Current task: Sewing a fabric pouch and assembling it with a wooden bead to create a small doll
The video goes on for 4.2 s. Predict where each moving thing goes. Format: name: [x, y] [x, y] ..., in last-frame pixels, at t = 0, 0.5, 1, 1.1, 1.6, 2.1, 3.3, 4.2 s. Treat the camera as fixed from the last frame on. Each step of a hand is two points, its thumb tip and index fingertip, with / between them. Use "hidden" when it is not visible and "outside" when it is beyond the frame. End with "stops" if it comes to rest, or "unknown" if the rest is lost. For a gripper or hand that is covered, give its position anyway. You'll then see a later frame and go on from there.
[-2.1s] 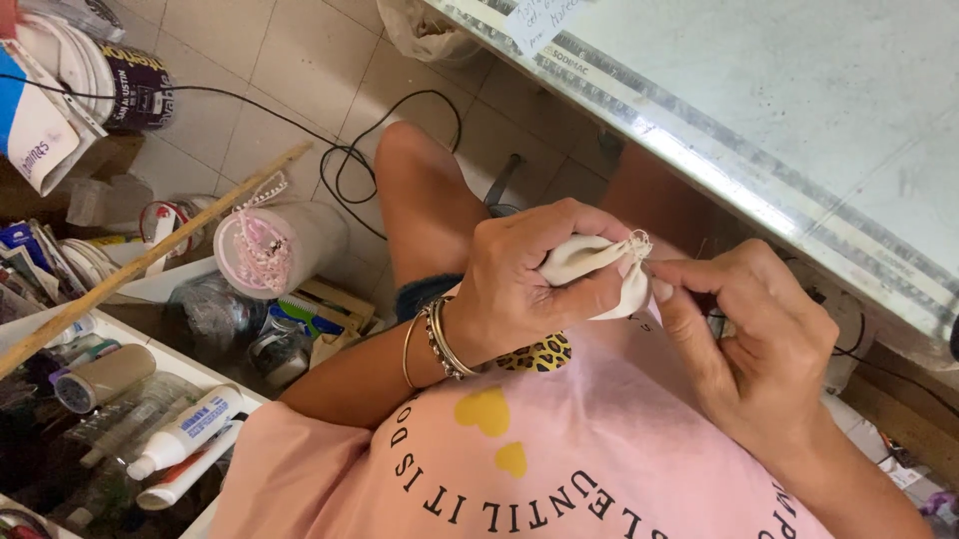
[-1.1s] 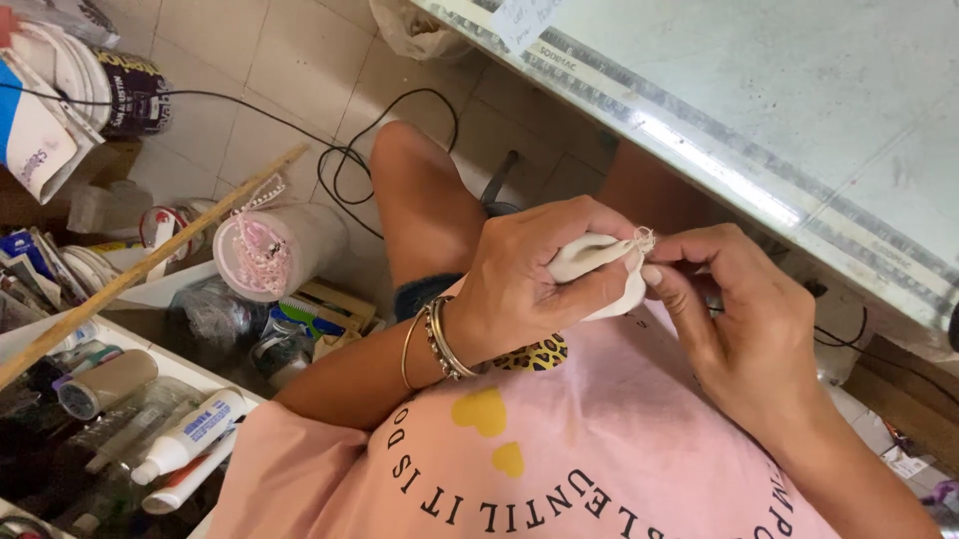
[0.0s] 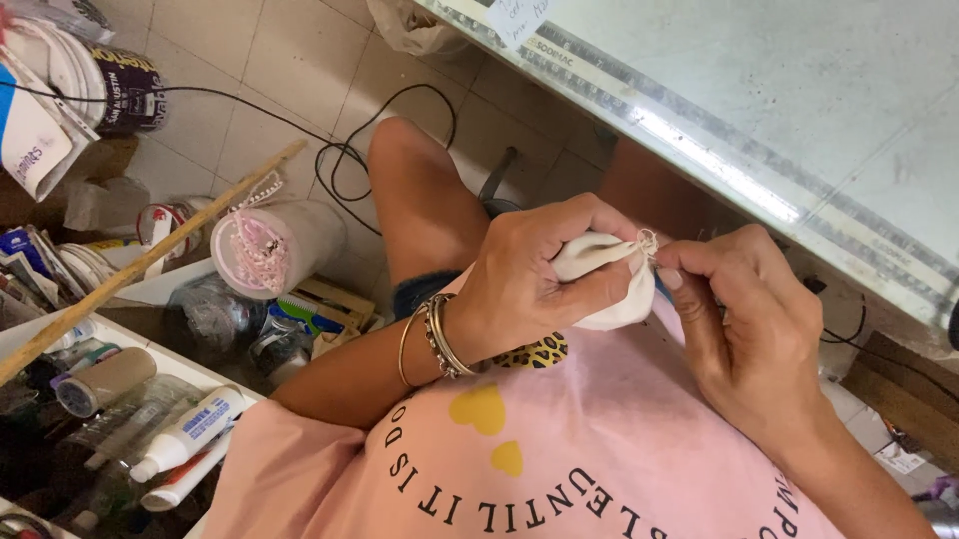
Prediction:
gathered cream fabric pouch: [611, 279] [611, 275] [613, 279] [613, 278] [612, 280] [627, 292] [628, 284] [609, 236]
left hand: [625, 274]/[626, 241] [626, 273]/[629, 237] [626, 280]/[629, 241] [627, 279]/[631, 245] [623, 276]/[624, 246] [650, 286]/[654, 254] [636, 284]/[648, 251] [598, 255]/[594, 226]
right hand: [669, 266]/[664, 254] [671, 276]/[663, 252] [664, 274]/[667, 258] [664, 271]/[667, 262] [658, 263]/[671, 249] [671, 269]/[664, 270] [675, 269]/[680, 259] outside/[956, 447]

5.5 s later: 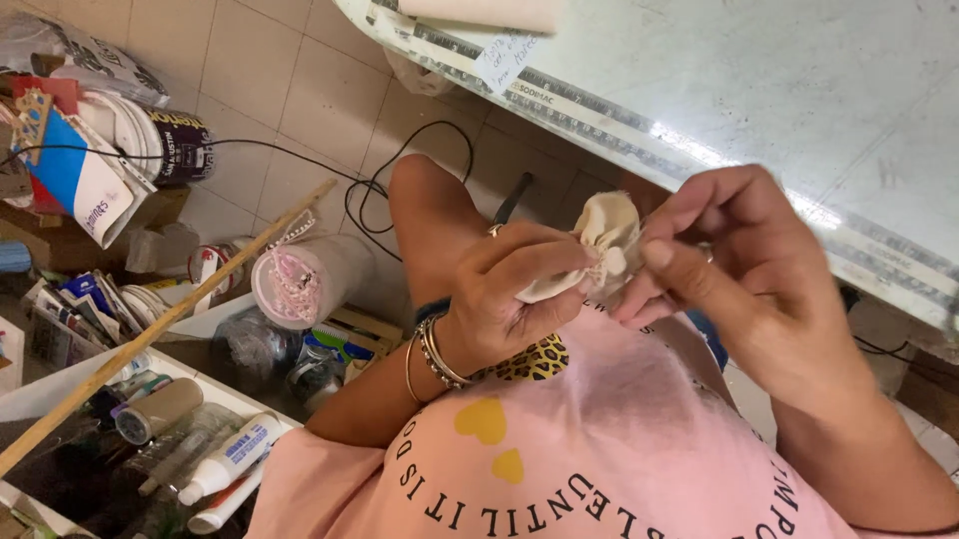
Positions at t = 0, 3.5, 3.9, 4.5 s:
gathered cream fabric pouch: [599, 244] [624, 232] [612, 227] [624, 219]
left hand: [583, 289]/[587, 254] [608, 238]/[609, 188] [609, 230]/[603, 192] [636, 227]/[629, 187]

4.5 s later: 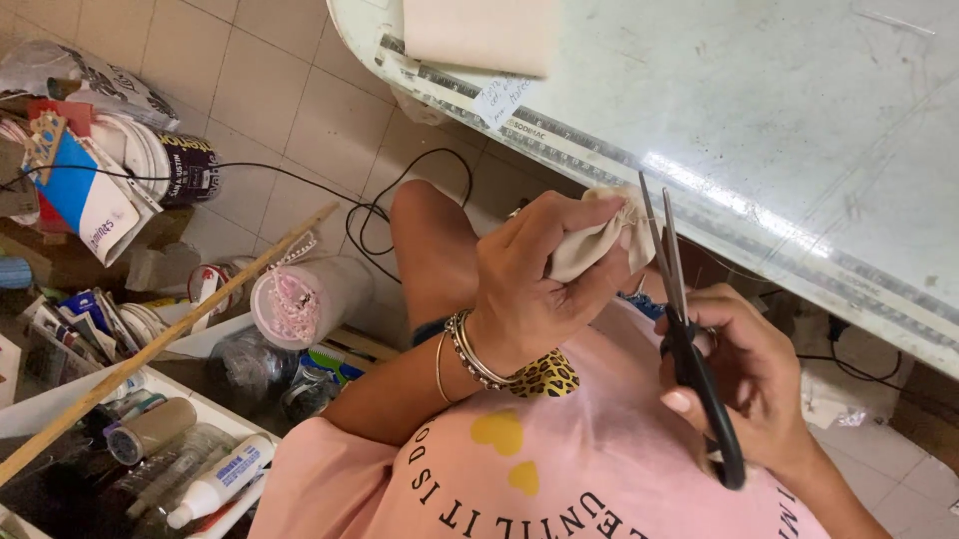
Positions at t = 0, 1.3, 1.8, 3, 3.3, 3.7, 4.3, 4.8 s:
gathered cream fabric pouch: [607, 234] [628, 245] [637, 228] [605, 207] [621, 238] [654, 230] [652, 235] [633, 244]
black-handled scissors: [683, 337] outside stops
left hand: [619, 242]/[611, 204] [592, 225]/[590, 188] [577, 217]/[595, 172] [638, 296]/[654, 304] [574, 249]/[569, 198] [563, 189]/[608, 181] [664, 242]/[671, 195] [628, 281]/[643, 212]
right hand: [661, 393]/[667, 328] [776, 222]/[793, 195] [918, 263]/[916, 284] [657, 286]/[670, 241] [682, 265]/[689, 203] [709, 252]/[722, 180] [719, 274]/[698, 220] [696, 263]/[685, 221]

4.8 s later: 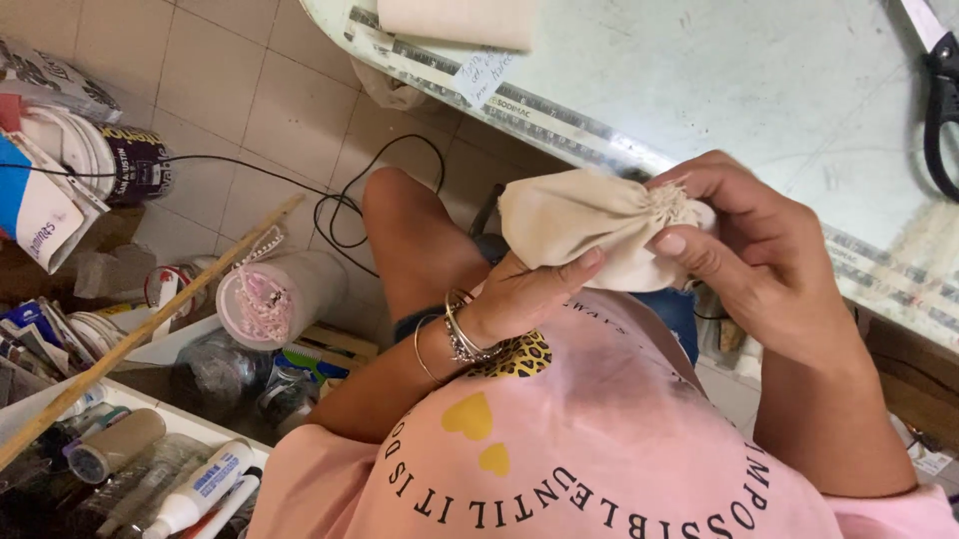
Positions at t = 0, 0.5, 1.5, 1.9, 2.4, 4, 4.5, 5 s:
gathered cream fabric pouch: [602, 225] [627, 211] [616, 246] [617, 222] [617, 202] [545, 129] stops
folded cream fabric rectangle: [454, 21] [454, 21] [454, 21] [454, 21] [454, 21] [454, 21] [346, 118] [206, 243]
left hand: [598, 263]/[611, 192] [612, 255]/[624, 176] [622, 214]/[628, 145] [619, 198]/[626, 153] [587, 158]/[604, 138] [472, 15]/[409, 13] unknown
right hand: [664, 239]/[650, 197] [679, 188]/[686, 173] [674, 193]/[654, 126] [648, 183]/[675, 139] [628, 237]/[662, 169] [806, 243]/[836, 221] [600, 256]/[625, 193] [515, 181]/[530, 107]

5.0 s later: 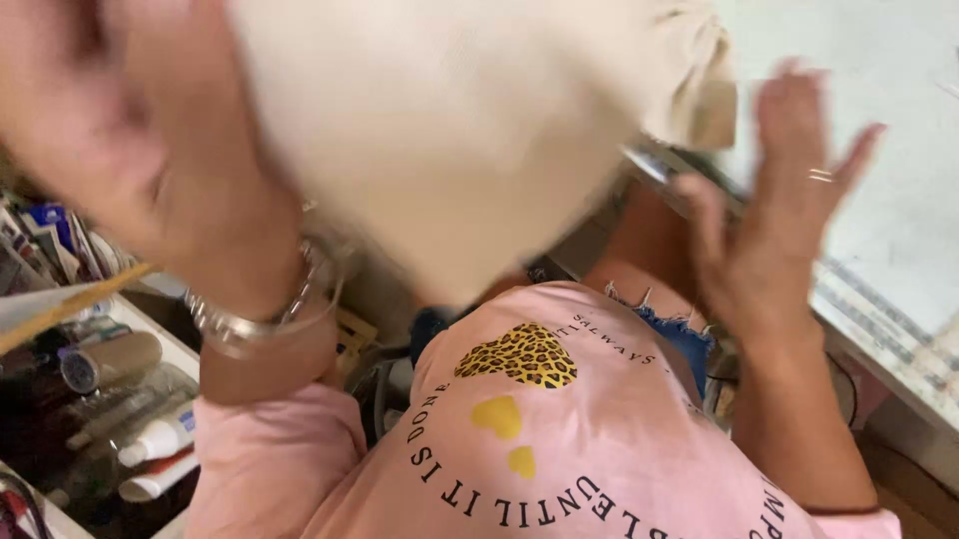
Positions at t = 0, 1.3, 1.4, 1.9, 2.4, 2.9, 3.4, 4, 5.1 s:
folded cream fabric rectangle: [457, 120] [311, 533] [319, 535] outside outside [504, 494] [823, 468] outside [950, 382]
left hand: [115, 74]/[126, 28] [324, 501]/[332, 492] [337, 505]/[341, 499] [340, 517]/[344, 511] outside [487, 469]/[486, 461] [697, 438]/[726, 416] [850, 406]/[893, 397] [882, 372]/[956, 301]
right hand: [671, 166]/[740, 92] [65, 514]/outside [50, 516]/outside [63, 535]/[14, 462] outside [522, 485]/[476, 424] [814, 446]/[788, 428] outside [952, 418]/[957, 421]

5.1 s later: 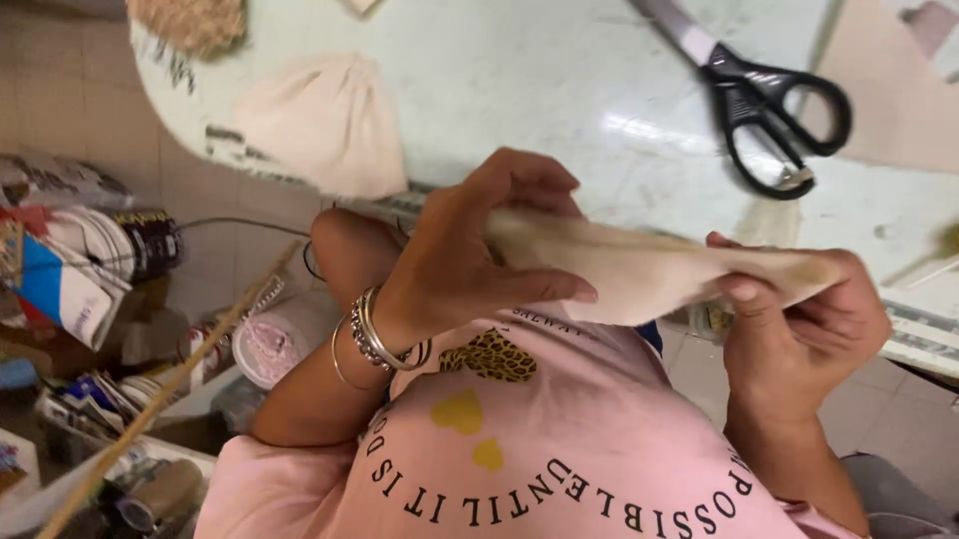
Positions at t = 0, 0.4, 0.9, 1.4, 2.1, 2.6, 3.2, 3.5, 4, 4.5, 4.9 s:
folded cream fabric rectangle: [644, 274] [630, 292] [592, 300] [590, 283] [585, 239] [575, 192] [569, 207] [587, 209] [613, 221] [594, 274] [591, 278]
left hand: [582, 305]/[566, 186] [543, 315]/[530, 248] [505, 307]/[493, 249] [501, 277]/[484, 257] [480, 301]/[477, 316] [503, 253]/[505, 255] [484, 261]/[491, 263] [493, 252]/[483, 255] [496, 205]/[485, 207] [480, 188]/[493, 184] [522, 234]/[510, 181]
right hand: [738, 290]/[769, 281] [755, 296]/[774, 261] [715, 283]/[746, 269] [720, 252]/[759, 213] [714, 289]/[720, 312] [651, 265]/[674, 249] [681, 262]/[691, 238] [731, 245]/[709, 236] [729, 206]/[738, 171] [752, 194]/[705, 170] [794, 173]/[719, 155]

